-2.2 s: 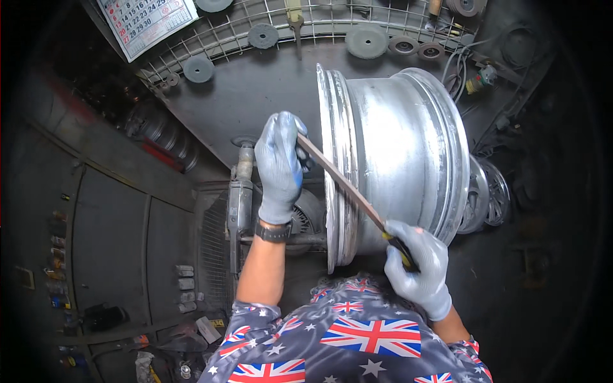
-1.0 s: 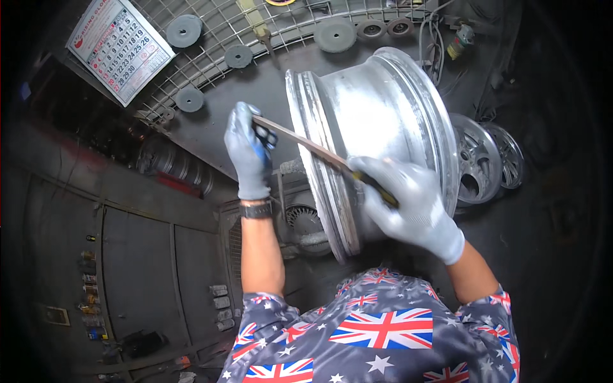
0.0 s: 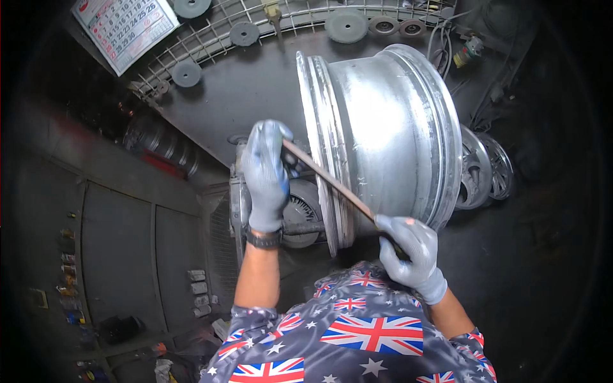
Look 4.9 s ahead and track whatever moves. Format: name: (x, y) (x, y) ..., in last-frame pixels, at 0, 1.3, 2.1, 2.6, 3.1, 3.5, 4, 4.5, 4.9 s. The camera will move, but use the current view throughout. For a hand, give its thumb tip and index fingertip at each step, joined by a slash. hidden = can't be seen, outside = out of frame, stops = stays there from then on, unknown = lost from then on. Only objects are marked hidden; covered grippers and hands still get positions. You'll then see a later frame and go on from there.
metal file with yellow and black handle: (343, 191) (364, 133) (338, 161) (340, 167) (330, 149) (335, 159) (333, 156) (329, 156) (357, 185)
left hand: (268, 121)/(284, 133) (320, 210)/(323, 209) (243, 160)/(262, 156) (264, 103)/(281, 123) (248, 87)/(263, 104) (245, 99)/(262, 111) (243, 95)/(265, 111) (241, 100)/(263, 114) (267, 117)/(288, 129)
right hand: (386, 235)/(377, 215) (393, 177)/(398, 148) (394, 203)/(390, 181) (393, 219)/(388, 187) (383, 195)/(371, 171) (385, 199)/(374, 179) (386, 199)/(375, 177) (386, 200)/(374, 179) (400, 223)/(390, 205)

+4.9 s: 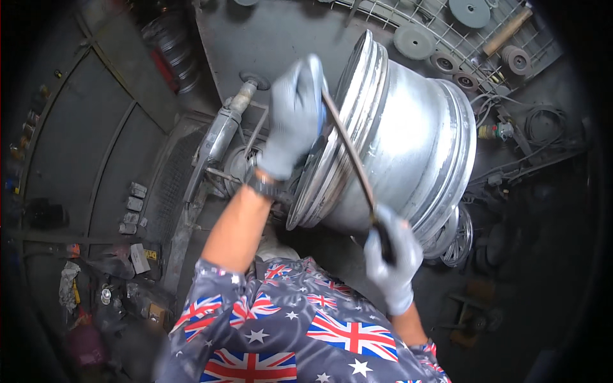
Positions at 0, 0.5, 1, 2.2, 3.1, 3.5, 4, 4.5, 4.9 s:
metal file with yellow and black handle: (357, 168) (356, 140) (355, 107) (373, 142) (370, 118) (366, 83) (362, 123) (360, 122) (353, 82)
left hand: (311, 57)/(320, 82) (307, 36)/(315, 64) (295, 11)/(306, 37) (320, 33)/(326, 56) (310, 21)/(316, 47) (309, 6)/(316, 29) (312, 27)/(316, 51) (308, 23)/(316, 45) (294, 3)/(304, 26)
right hand: (375, 227)/(377, 203) (378, 209)/(383, 185) (380, 170)/(388, 142) (395, 198)/(404, 175) (395, 172)/(403, 151) (397, 132)/(402, 112) (388, 187)/(396, 164) (385, 183)/(392, 160) (382, 133)/(387, 112)

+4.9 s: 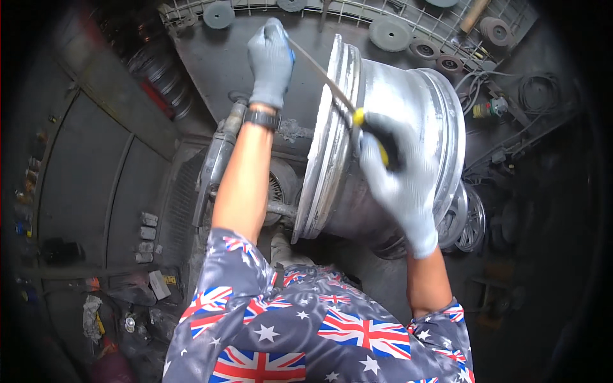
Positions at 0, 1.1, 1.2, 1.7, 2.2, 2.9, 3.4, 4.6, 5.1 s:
metal file with yellow and black handle: (337, 93) (347, 107) (339, 82) (342, 89) (348, 120) (351, 110) (348, 130) (354, 142) (344, 107)
left hand: (271, 22)/(285, 44) (284, 28)/(297, 46) (275, 16)/(288, 35) (275, 17)/(288, 39) (284, 30)/(297, 54) (288, 28)/(299, 48) (289, 36)/(300, 56) (290, 45)/(301, 62) (282, 30)/(292, 48)
right hand: (369, 141)/(371, 120) (380, 158)/(385, 136) (372, 132)/(374, 110) (373, 140)/(376, 120) (379, 175)/(385, 153) (379, 166)/(384, 145) (377, 186)/(380, 164) (381, 194)/(386, 173) (379, 165)/(382, 145)

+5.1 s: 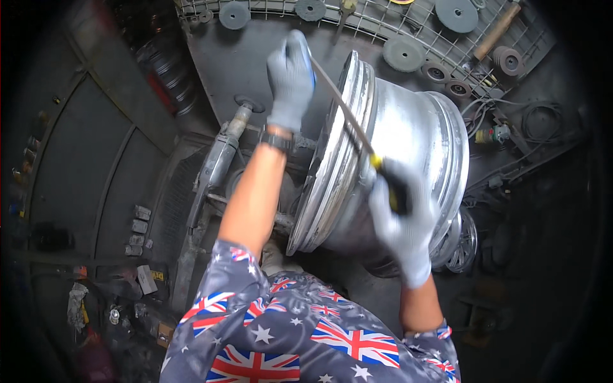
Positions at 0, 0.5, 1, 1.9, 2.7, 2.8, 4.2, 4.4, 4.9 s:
metal file with yellow and black handle: (354, 126) (352, 126) (354, 131) (356, 141) (359, 122) (357, 105) (350, 115) (359, 179) (362, 152)
left hand: (300, 39)/(308, 60) (298, 39)/(305, 61) (301, 38)/(310, 60) (313, 46)/(319, 70) (307, 36)/(311, 62) (299, 23)/(303, 48) (292, 31)/(300, 51) (307, 66)/(314, 86) (302, 51)/(309, 73)
right hand: (384, 188)/(389, 169) (380, 191)/(386, 173) (379, 197)/(387, 178) (382, 206)/(391, 189) (386, 185)/(393, 170) (383, 154)/(390, 139) (376, 173)/(382, 155) (380, 227)/(387, 211) (386, 206)/(391, 188)

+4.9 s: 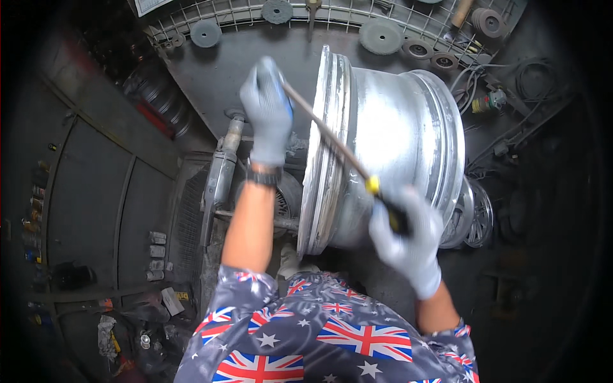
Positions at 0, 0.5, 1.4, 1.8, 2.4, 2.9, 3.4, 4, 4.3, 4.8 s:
metal file with yellow and black handle: (342, 150) (346, 202) (343, 163) (342, 163) (324, 103) (329, 109) (322, 109) (344, 179) (321, 132) (324, 149)
left hand: (260, 59)/(274, 79) (276, 95)/(290, 115) (267, 62)/(282, 82) (272, 62)/(287, 82) (249, 31)/(262, 53) (253, 34)/(265, 55) (246, 35)/(264, 54) (271, 80)/(284, 100) (248, 53)/(261, 72) (249, 61)/(265, 79)
right hand: (378, 201)/(379, 183) (379, 251)/(383, 236) (376, 212)/(381, 197) (375, 212)/(381, 198) (359, 157)/(365, 140) (366, 165)/(371, 148) (358, 171)/(365, 154) (373, 233)/(380, 220) (362, 194)/(365, 179) (362, 210)/(368, 195)

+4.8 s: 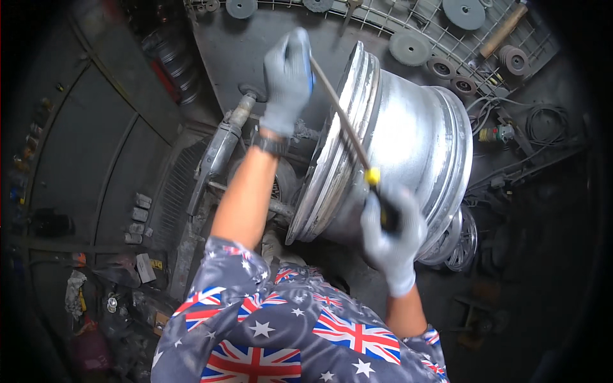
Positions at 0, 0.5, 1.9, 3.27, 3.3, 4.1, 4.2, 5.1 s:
metal file with yellow and black handle: (351, 135) (352, 162) (351, 175) (349, 170) (352, 183) (347, 154) (351, 196) (357, 189)
left hand: (301, 36)/(309, 58) (299, 55)/(306, 78) (300, 66)/(307, 92) (302, 68)/(308, 85) (305, 75)/(312, 92) (296, 50)/(304, 76) (308, 89)/(315, 109) (311, 73)/(315, 97)
right hand: (372, 203)/(382, 188) (371, 224)/(379, 211) (367, 233)/(376, 224) (368, 230)/(378, 221) (369, 237)/(380, 228) (366, 220)/(378, 208) (368, 248)/(378, 241) (370, 242)/(382, 234)

